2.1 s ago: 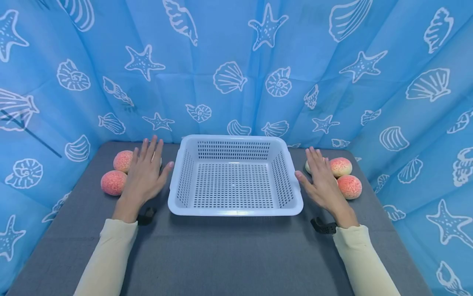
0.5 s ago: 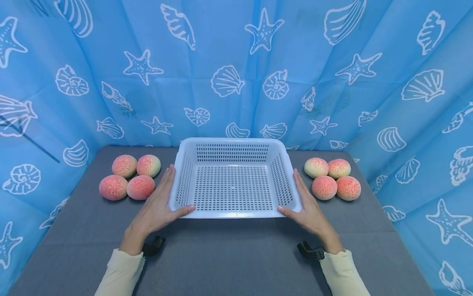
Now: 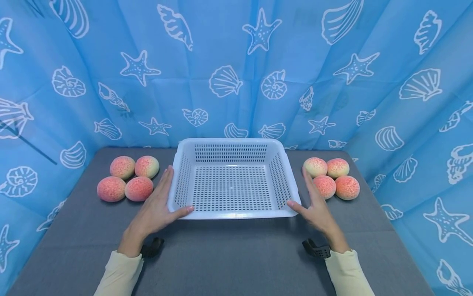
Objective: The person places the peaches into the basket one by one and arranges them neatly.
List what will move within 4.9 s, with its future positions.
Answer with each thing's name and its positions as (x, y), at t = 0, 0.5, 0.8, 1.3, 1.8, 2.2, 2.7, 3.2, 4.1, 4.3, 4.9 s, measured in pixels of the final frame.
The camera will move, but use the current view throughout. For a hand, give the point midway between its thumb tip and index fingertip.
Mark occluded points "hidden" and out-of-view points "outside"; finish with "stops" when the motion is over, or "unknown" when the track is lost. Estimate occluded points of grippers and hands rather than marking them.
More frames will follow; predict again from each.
pink speckled peach: (347, 187) (347, 187) (347, 187) (347, 187) (347, 187) (347, 187) (349, 187) (351, 183) (339, 174) (334, 173) (316, 157)
right hand: (300, 184) (336, 177) (353, 178) (360, 184) (354, 183) (354, 183) (356, 184) (358, 180) (347, 171) (341, 169) (324, 153)

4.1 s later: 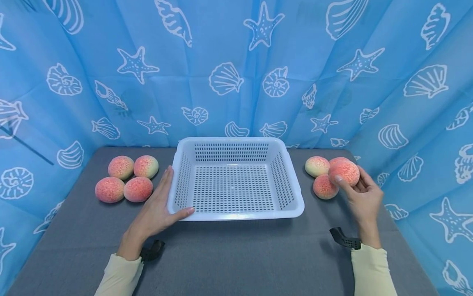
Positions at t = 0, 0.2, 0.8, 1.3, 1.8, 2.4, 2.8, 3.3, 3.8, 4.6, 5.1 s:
pink speckled peach: (344, 173) (339, 172) (321, 155) (298, 139) (267, 134) (240, 137) (225, 142) (216, 145) (205, 156) (203, 167) (205, 168)
right hand: (351, 171) (345, 169) (328, 152) (303, 136) (272, 130) (242, 135) (226, 141) (217, 144) (205, 156) (202, 167) (206, 169)

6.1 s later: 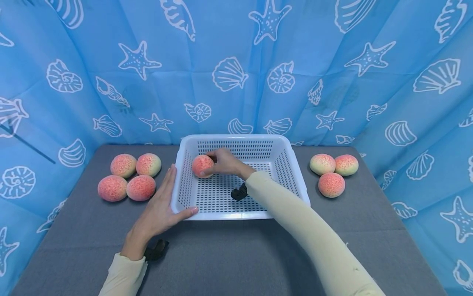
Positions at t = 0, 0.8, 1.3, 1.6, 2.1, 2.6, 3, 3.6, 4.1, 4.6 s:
right hand: (203, 168) (211, 154) (221, 150) (231, 152) (251, 158) (274, 160) (290, 168) (306, 168) (332, 164) (346, 169)

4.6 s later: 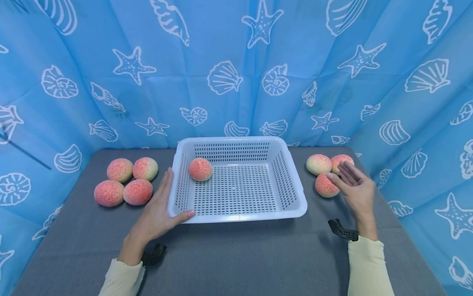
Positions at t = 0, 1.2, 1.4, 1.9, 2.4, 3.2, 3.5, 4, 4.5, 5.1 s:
pink speckled peach: (327, 185) (327, 184) (326, 184) (327, 185) (332, 180) (336, 172) (334, 171) (328, 168) (316, 165) (292, 147)
right hand: (341, 168) (335, 180) (335, 181) (335, 180) (340, 176) (343, 167) (342, 166) (334, 165) (323, 161) (301, 143)

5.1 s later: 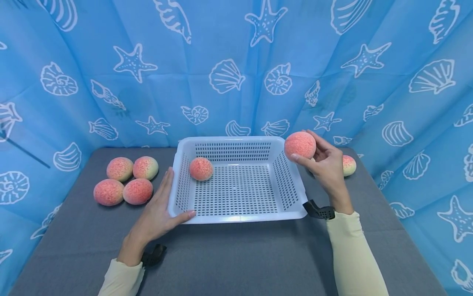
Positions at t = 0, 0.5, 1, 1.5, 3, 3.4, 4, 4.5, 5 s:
pink speckled peach: (300, 147) (280, 131) (256, 131) (242, 145) (227, 170) (230, 171) (226, 170) stops
right hand: (304, 143) (284, 127) (259, 128) (243, 143) (226, 171) (231, 172) (229, 169) (228, 169) (234, 159)

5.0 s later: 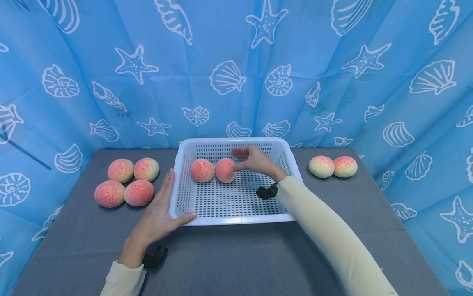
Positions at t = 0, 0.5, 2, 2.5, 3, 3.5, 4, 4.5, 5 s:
right hand: (235, 160) (240, 149) (286, 163) (296, 161) (332, 154) (357, 157) (360, 161) (358, 164) (352, 163)

